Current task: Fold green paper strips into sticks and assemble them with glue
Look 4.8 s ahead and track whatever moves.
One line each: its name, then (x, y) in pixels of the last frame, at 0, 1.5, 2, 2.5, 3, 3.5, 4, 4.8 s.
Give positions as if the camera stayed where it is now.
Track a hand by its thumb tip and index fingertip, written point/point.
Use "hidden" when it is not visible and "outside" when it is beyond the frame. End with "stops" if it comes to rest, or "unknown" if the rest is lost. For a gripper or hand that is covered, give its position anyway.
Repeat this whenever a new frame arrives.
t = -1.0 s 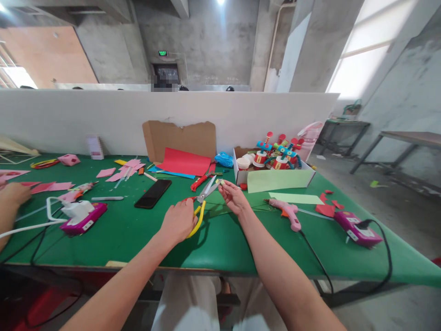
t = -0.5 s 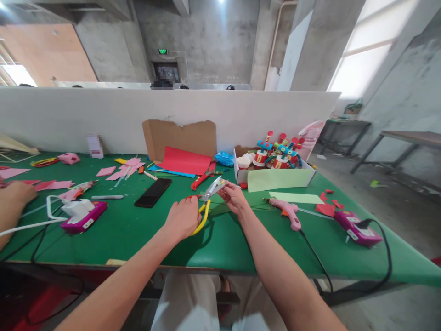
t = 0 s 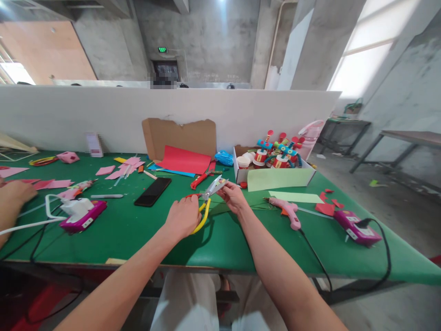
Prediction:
scissors with red and yellow handles: (206, 198) (205, 198) (205, 198) (205, 199) (177, 197) (186, 192) stops
left hand: (197, 211)/(196, 204) (196, 211)/(195, 204) (195, 211)/(195, 205) (195, 211)/(196, 205) (173, 205)/(169, 204) (188, 192)/(180, 190) (166, 188)/(153, 183) (153, 189)/(156, 189)

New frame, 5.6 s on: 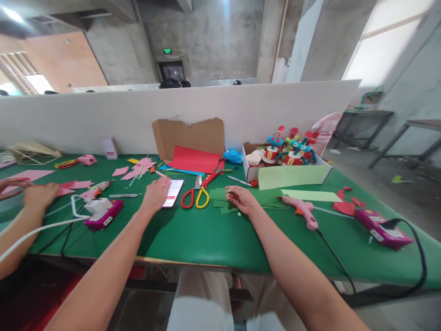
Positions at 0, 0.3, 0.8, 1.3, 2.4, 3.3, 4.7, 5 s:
green spiral-wound paper stick: (229, 191) (234, 185) (234, 184) (232, 183) (229, 182) (229, 184) (234, 180) (234, 180)
left hand: (169, 181)/(172, 180) (222, 186)/(227, 183) (235, 189)/(237, 186) (235, 192)/(238, 186) (234, 185)/(235, 182) (233, 187)/(237, 184) (227, 181)/(229, 180) (227, 181)/(229, 179)
right hand: (228, 187)/(228, 187) (232, 182)/(234, 182) (230, 185)/(234, 183) (230, 186)/(233, 183) (231, 181)/(233, 181) (230, 183)/(232, 183) (237, 179)/(239, 179) (238, 179)/(239, 179)

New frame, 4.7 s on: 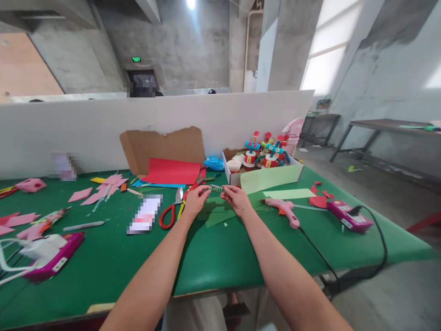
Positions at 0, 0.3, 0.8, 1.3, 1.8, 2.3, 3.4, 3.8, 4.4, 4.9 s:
green spiral-wound paper stick: (216, 188) (216, 189) (217, 192) (215, 189) (216, 189) (210, 178) stops
left hand: (210, 190)/(212, 189) (210, 190)/(212, 188) (214, 193)/(216, 188) (215, 194)/(214, 190) (210, 191)/(209, 188) (204, 179)/(204, 179) (182, 187)/(183, 189) (181, 184)/(182, 187) (215, 294)/(230, 299) (180, 210)/(176, 203)
right hand: (221, 187)/(222, 187) (221, 187)/(222, 187) (220, 186)/(218, 190) (218, 188)/(218, 189) (224, 183)/(224, 188) (212, 195)/(212, 202) (214, 193)/(212, 205) stops

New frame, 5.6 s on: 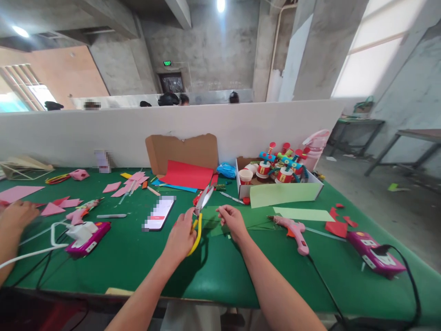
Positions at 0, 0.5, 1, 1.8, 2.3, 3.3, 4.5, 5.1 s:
scissors with red and yellow handles: (197, 214) (210, 221) (185, 208) (186, 206) (183, 210) stops
left hand: (188, 230)/(194, 210) (200, 228)/(206, 213) (184, 214)/(183, 210) (200, 201)/(200, 197) (208, 215)/(226, 210) (204, 252)/(212, 253) stops
right hand: (218, 204)/(217, 211) (216, 206)/(219, 213) (228, 201)/(225, 206) (220, 210)/(213, 205) (207, 213)/(204, 199) (227, 235)/(227, 235) (293, 240)/(301, 251) (304, 248)/(309, 258)

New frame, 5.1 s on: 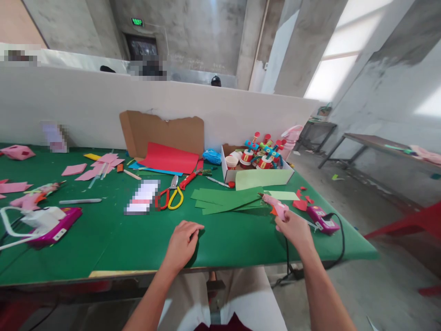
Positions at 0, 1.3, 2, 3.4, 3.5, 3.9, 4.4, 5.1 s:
pink hot glue gun: (277, 206) (284, 212) stops
stack of green paper strips: (226, 199) (217, 195) (213, 194) (211, 195) (211, 195) (212, 195) (215, 196) (215, 196)
left hand: (198, 229)/(205, 229) (219, 203)/(220, 204) (215, 198)/(216, 200) (199, 208)/(199, 210) (198, 207)/(199, 210) (201, 206)/(201, 208) (204, 183)/(205, 185) (203, 197)/(203, 201)
right hand: (279, 219)/(282, 226) (286, 223)/(288, 228) (280, 219)/(281, 221) (246, 229)/(245, 235) stops

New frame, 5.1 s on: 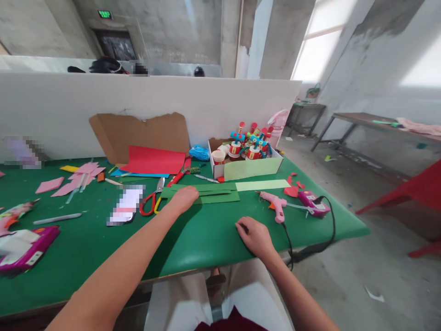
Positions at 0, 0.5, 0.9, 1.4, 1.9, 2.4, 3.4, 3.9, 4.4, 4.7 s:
single green paper strip: (204, 189) (202, 191) (196, 230) (201, 238) (203, 235) (201, 235) (202, 238) (202, 238) (200, 234) (200, 231)
left hand: (192, 196)/(193, 199) (191, 195)/(191, 199) (193, 238)/(196, 241) (201, 246)/(205, 241) (173, 246)/(177, 247) (168, 240)/(167, 248) stops
right hand: (238, 224)/(237, 229) (238, 224)/(237, 229) (234, 233)/(232, 214) (210, 249)/(207, 243) (230, 229)/(228, 232) (232, 225)/(233, 230) (233, 225)/(236, 231) (233, 225)/(236, 230) (230, 229)/(217, 217) (186, 282)/(181, 247)

